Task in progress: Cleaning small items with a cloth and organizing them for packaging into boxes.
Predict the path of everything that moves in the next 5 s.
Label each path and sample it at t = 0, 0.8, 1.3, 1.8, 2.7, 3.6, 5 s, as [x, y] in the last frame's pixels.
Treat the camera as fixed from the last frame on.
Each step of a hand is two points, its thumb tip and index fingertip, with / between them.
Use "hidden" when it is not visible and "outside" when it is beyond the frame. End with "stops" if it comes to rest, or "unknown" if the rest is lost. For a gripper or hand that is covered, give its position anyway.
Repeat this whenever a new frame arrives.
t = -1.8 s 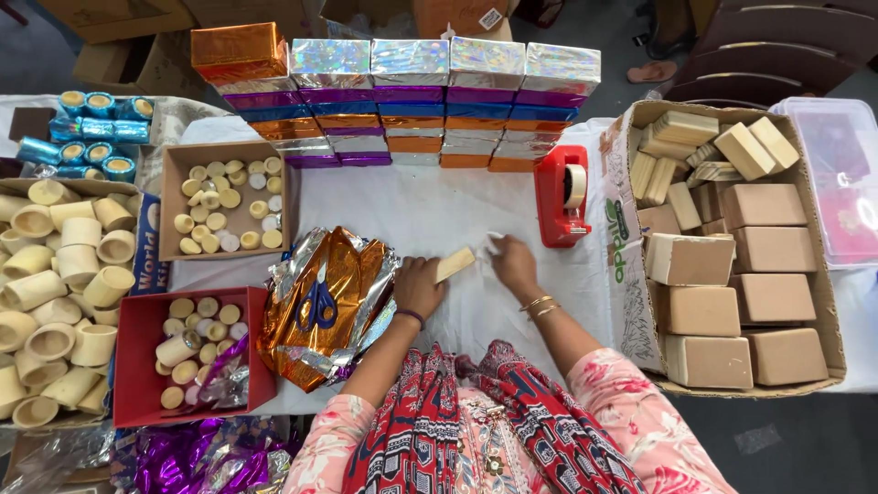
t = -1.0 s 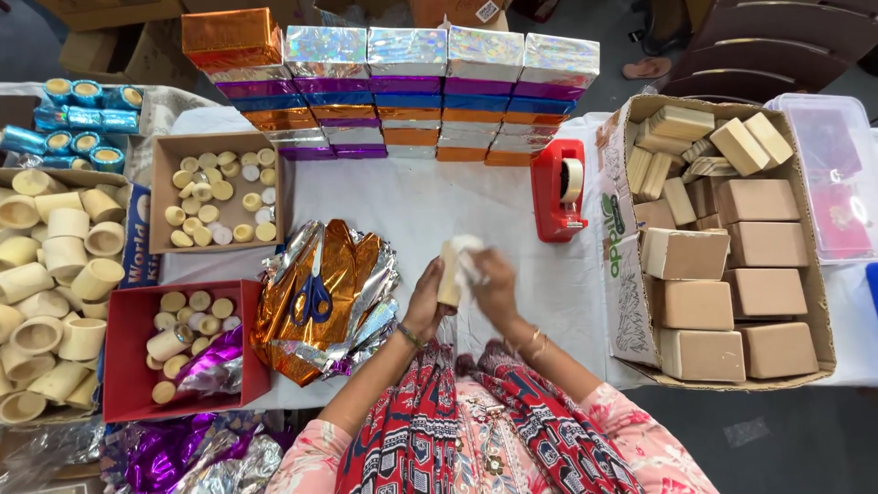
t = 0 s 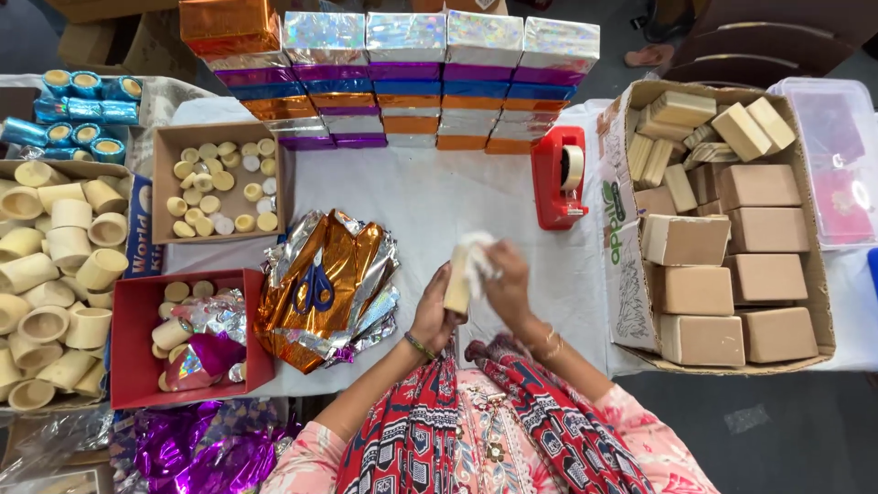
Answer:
small wooden box with swivel lid: [458, 281] [459, 268] [449, 257] [444, 239] [429, 228] [440, 245] [449, 229]
small white cloth: [477, 259] [449, 297] [470, 250] [456, 232] [454, 247] [465, 214] hidden
left hand: [443, 274]/[459, 262] [439, 264]/[460, 262] [441, 253]/[458, 253] [431, 229]/[456, 223] [422, 226]/[434, 209] [420, 237]/[442, 236] [438, 245]/[421, 213]
right hand: [471, 283]/[466, 264] [464, 300]/[455, 278] [482, 283]/[466, 249] [457, 258]/[457, 222] [455, 253]/[451, 227] [482, 216]/[473, 211] [443, 253]/[437, 248]

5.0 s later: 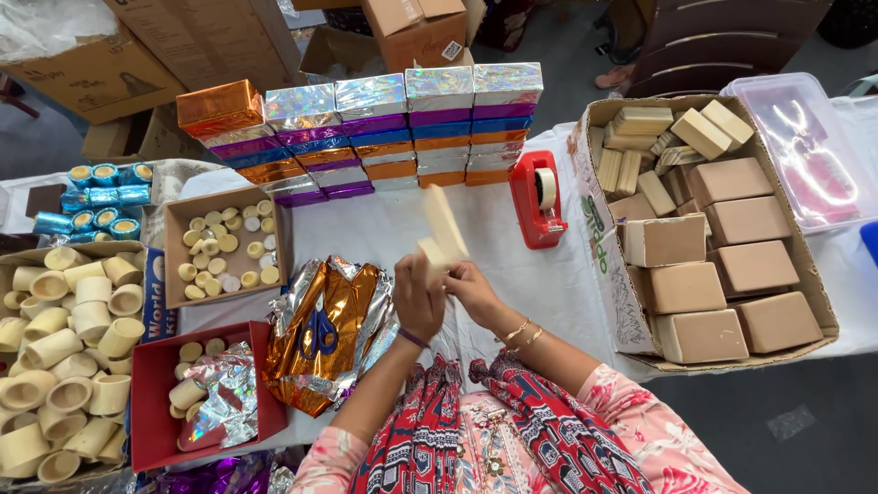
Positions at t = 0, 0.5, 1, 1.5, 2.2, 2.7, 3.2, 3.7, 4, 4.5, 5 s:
small wooden box with swivel lid: [434, 255] [432, 255] [427, 261] [435, 263] [430, 266] [425, 257] [435, 271] [423, 277] [422, 283] [428, 273] [432, 294]
small white cloth: hidden [441, 289] [441, 302] [457, 255] [450, 259] [445, 260] [450, 250] [435, 273] [428, 269] [416, 295] [424, 261]
left hand: [425, 271]/[407, 243] [424, 272]/[410, 245] [419, 278]/[406, 249] [435, 273]/[429, 250] [430, 271]/[425, 255] [420, 272]/[424, 250] [422, 269]/[426, 248] [389, 272]/[415, 248] [387, 284]/[412, 257] [395, 288]/[416, 261] [397, 291]/[423, 267]
right hand: [437, 281]/[430, 277] [434, 283]/[430, 279] [430, 286]/[421, 280] [448, 272]/[445, 263] [446, 265]/[442, 258] [442, 268]/[438, 261] [449, 277]/[441, 260] [444, 291]/[428, 281] [440, 285]/[423, 275] [438, 302]/[422, 294] [439, 292]/[426, 282]

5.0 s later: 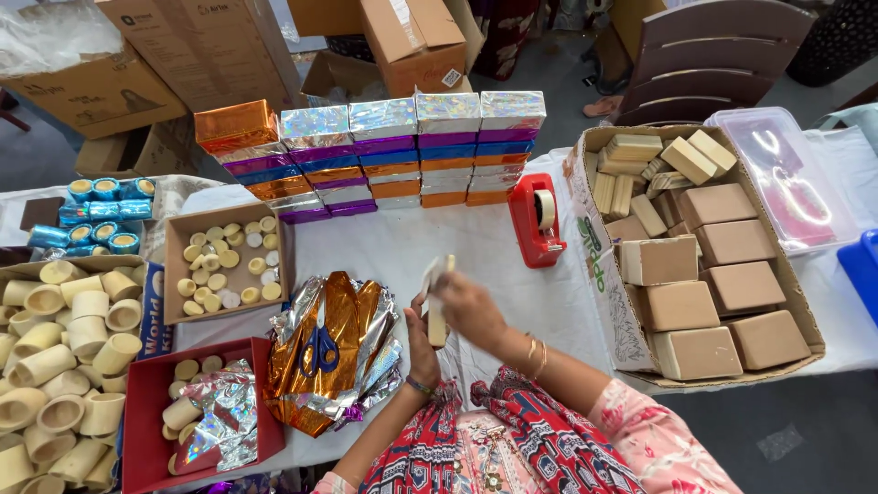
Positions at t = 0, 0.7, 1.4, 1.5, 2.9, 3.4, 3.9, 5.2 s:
small wooden box with swivel lid: [438, 313] [450, 324] [448, 337] [445, 335] [444, 339] [431, 317] [429, 315] [442, 308]
small white cloth: [431, 280] [454, 272] [422, 282] [454, 259] [440, 280] hidden hidden [450, 282]
left hand: [403, 310]/[428, 286] [460, 324]/[452, 294] [442, 319]/[447, 301] [441, 321]/[446, 301] [442, 321]/[443, 303] [428, 302]/[427, 284] [424, 300]/[422, 283] [423, 279]/[436, 277]
right hand: [445, 311]/[433, 300] [452, 261]/[457, 267] [437, 298]/[430, 285] [447, 282]/[448, 276] [437, 299]/[433, 291] [677, 403]/[691, 395] unknown

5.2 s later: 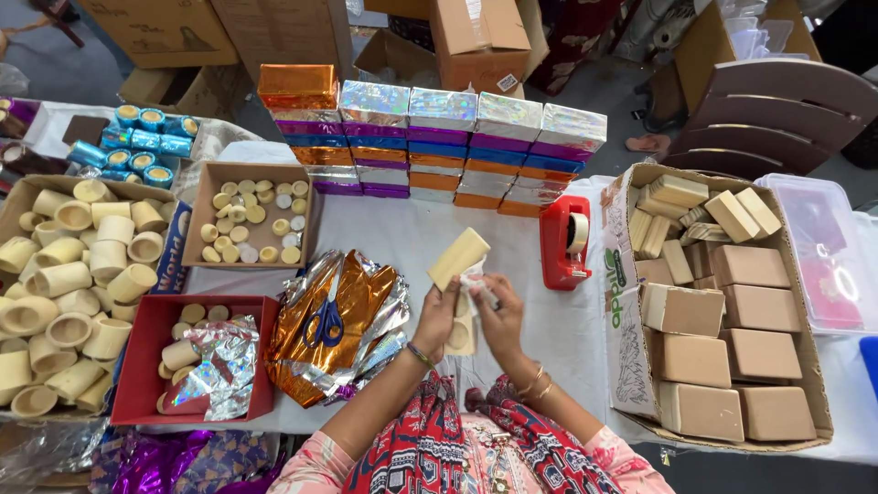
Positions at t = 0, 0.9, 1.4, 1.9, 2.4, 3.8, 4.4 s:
small wooden box with swivel lid: [460, 307] [433, 299] [455, 313] [464, 263] [450, 291] [445, 302] [453, 307]
small white cloth: [475, 283] [457, 300] [469, 278] [498, 264] [485, 266] [461, 278] [472, 267]
left hand: [447, 275]/[459, 275] [420, 267]/[439, 275] [437, 277]/[452, 280] [437, 287]/[434, 265] [448, 287]/[464, 285] [436, 295]/[452, 289] [445, 294]/[461, 284]
right hand: [465, 301]/[464, 291] [455, 320]/[448, 307] [465, 299]/[458, 287] [490, 263]/[486, 251] [483, 270]/[471, 246] [463, 292]/[461, 280] [468, 282]/[463, 268]

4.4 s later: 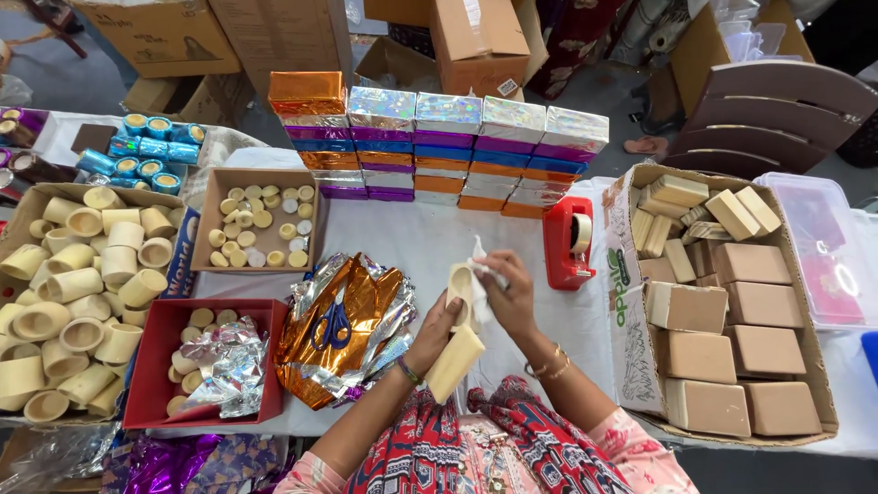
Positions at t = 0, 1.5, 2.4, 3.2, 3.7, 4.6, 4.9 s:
small wooden box with swivel lid: [460, 309] [468, 309] [446, 294] [451, 294] [459, 304] [451, 303] [476, 318]
small white cloth: [479, 269] [496, 280] [507, 284] [481, 307] [481, 292] [485, 312] [493, 271]
left hand: [453, 296]/[467, 287] [457, 298]/[467, 292] [404, 283]/[438, 274] [437, 279]/[451, 265] [441, 280]/[454, 274] [451, 280]/[457, 279] [478, 303]/[479, 295]
right hand: [475, 284]/[471, 270] [485, 299]/[481, 281] [496, 309]/[495, 298] [476, 311]/[473, 292] [476, 310]/[476, 289] [487, 311]/[481, 292] [495, 290]/[483, 266]

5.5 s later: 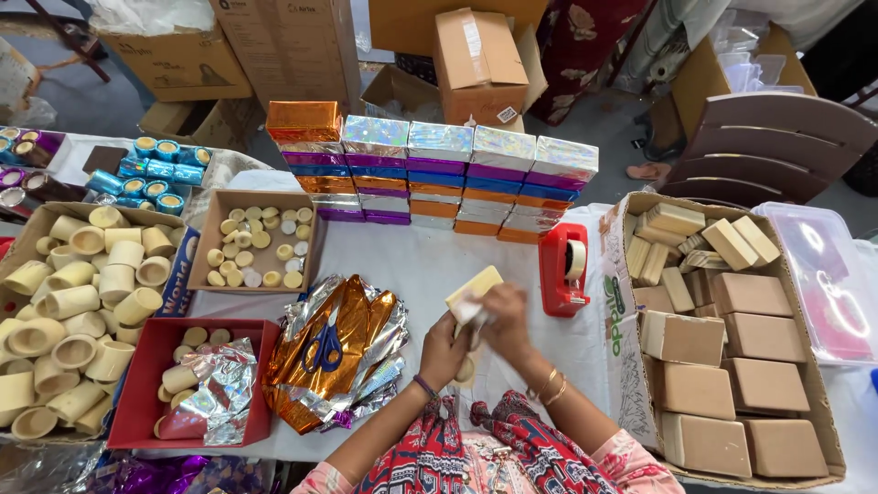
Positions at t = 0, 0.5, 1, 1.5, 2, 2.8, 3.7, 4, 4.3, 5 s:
small wooden box with swivel lid: [466, 338] [453, 333] [466, 350] [451, 323] [448, 316] [441, 299] [431, 306] [436, 315] [444, 326] [463, 310]
small white cloth: [471, 316] [486, 311] [496, 319] [497, 309] [463, 341] [473, 328] [440, 337] [436, 321] [444, 302] [472, 326]
left hand: [469, 325]/[468, 317] [442, 300]/[461, 299] [462, 315]/[480, 309] [442, 293]/[463, 291] [434, 287]/[457, 295] [422, 281]/[434, 279] [403, 285]/[435, 295] [411, 289]/[443, 299] [430, 294]/[450, 304] [460, 306]/[458, 286]
right hand: [476, 316]/[469, 295] [480, 313]/[474, 306] [483, 320]/[477, 320] [485, 319]/[479, 310] [468, 337]/[458, 324] [451, 338]/[462, 316] [454, 344]/[442, 332] [450, 334]/[440, 322] [458, 314]/[449, 302] [464, 314]/[461, 308]

